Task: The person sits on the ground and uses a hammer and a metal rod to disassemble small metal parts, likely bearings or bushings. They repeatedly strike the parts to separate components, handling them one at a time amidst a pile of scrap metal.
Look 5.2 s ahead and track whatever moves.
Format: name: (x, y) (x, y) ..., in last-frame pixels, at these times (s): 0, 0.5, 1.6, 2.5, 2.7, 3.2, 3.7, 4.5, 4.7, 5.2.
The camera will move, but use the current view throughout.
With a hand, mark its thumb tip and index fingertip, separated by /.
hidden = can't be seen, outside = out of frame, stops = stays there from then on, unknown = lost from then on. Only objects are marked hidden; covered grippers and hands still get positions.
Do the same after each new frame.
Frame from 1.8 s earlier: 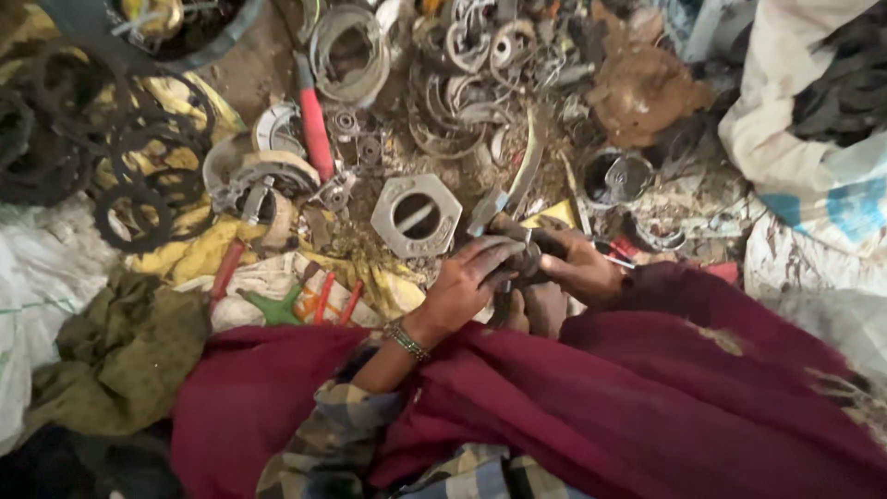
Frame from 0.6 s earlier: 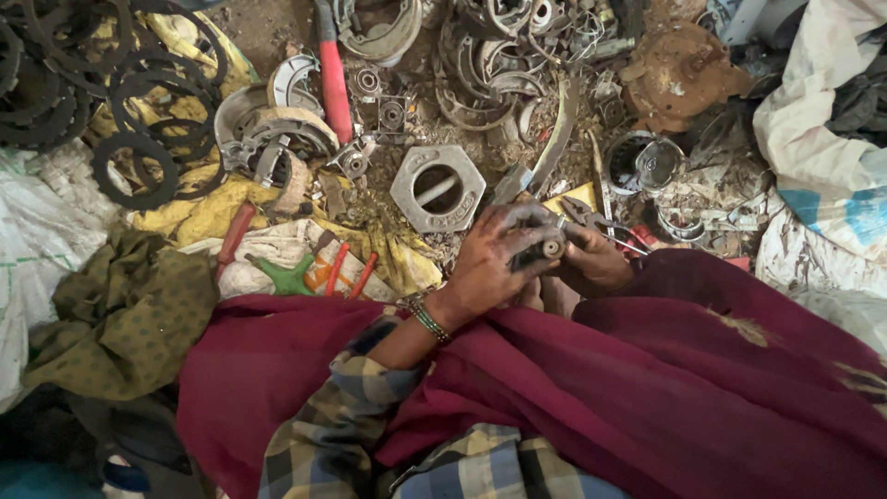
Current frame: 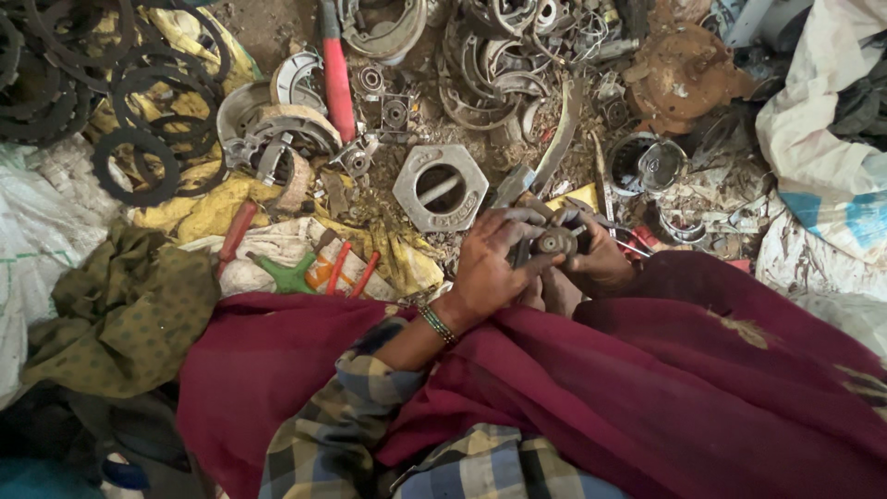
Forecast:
small round metal bearing assembly: (550, 244) (556, 235) (553, 234) (554, 231) (548, 236) (532, 242) (531, 246) (541, 214) (541, 217) (538, 228)
left hand: (559, 261)/(540, 235) (544, 245)/(539, 217) (541, 252)/(542, 220) (525, 224)/(524, 217) (548, 251)/(548, 216) (521, 221)/(523, 230) (519, 221)/(525, 239) (537, 232)/(531, 196) (536, 237)/(534, 198) (541, 254)/(543, 217)
right hand: (570, 265)/(556, 222) (571, 253)/(560, 211) (556, 261)/(564, 217) (561, 254)/(565, 213) (569, 251)/(563, 215) (552, 259)/(555, 222) (545, 256)/(545, 229) (560, 231)/(549, 205) (560, 235)/(549, 210) (556, 245)/(535, 223)

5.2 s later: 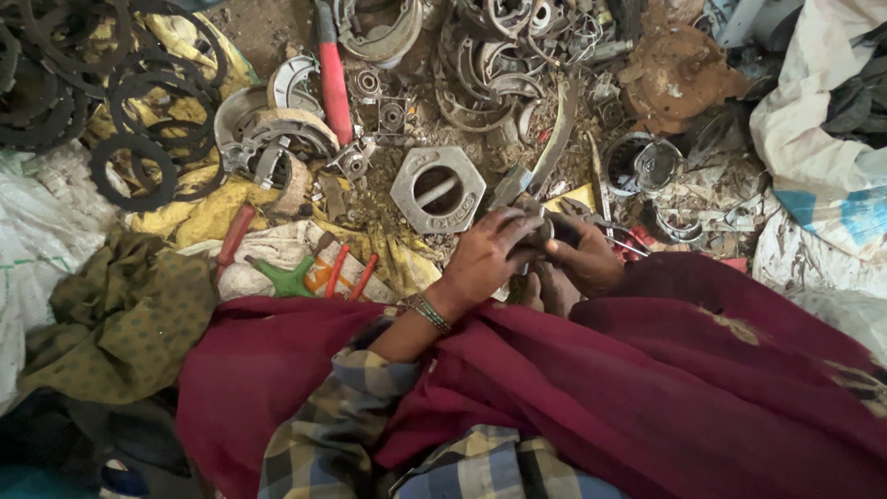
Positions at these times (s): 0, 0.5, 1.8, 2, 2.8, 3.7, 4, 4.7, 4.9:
small round metal bearing assembly: (535, 229) (540, 238) (421, 187) (415, 189) (464, 206) (451, 288) (446, 283) (430, 270) (434, 268)
steel hammer with wooden handle: (531, 204) (531, 204) (531, 204) (531, 204) (531, 204) (531, 204) (543, 226) (531, 220) (522, 219)
left hand: (539, 255)/(539, 217) (548, 259)/(545, 225) (436, 199)/(422, 180) (426, 201)/(416, 180) (491, 215)/(486, 195) (456, 305)/(457, 298) (456, 306)/(452, 294) (447, 284)/(444, 265) (498, 283)/(467, 235)
right hand: (553, 245)/(533, 223) (568, 228)/(550, 217) (544, 247)/(526, 244) (548, 249)/(529, 245) (549, 256)/(531, 217) (521, 274)/(520, 258) (564, 260)/(571, 226) (545, 269)/(557, 248) (540, 272)/(553, 243)

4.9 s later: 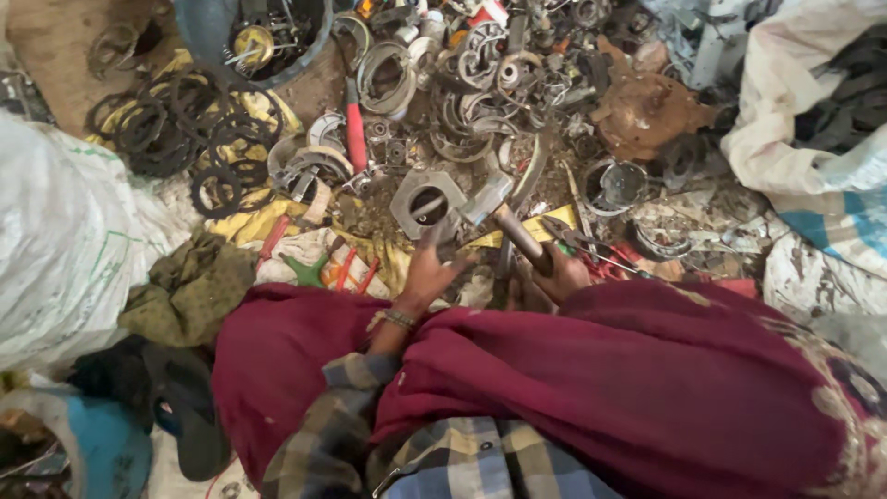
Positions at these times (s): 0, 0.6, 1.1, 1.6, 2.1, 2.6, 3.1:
steel hammer with wooden handle: (516, 231) (415, 251) (375, 184) (376, 147) (368, 145) (381, 147) (366, 147)
left hand: (470, 259)/(449, 225) (376, 245)/(366, 245) (385, 174)/(350, 160) (401, 150)/(358, 129) (392, 139)/(351, 122) (399, 141)/(359, 122) (389, 144)/(348, 128)

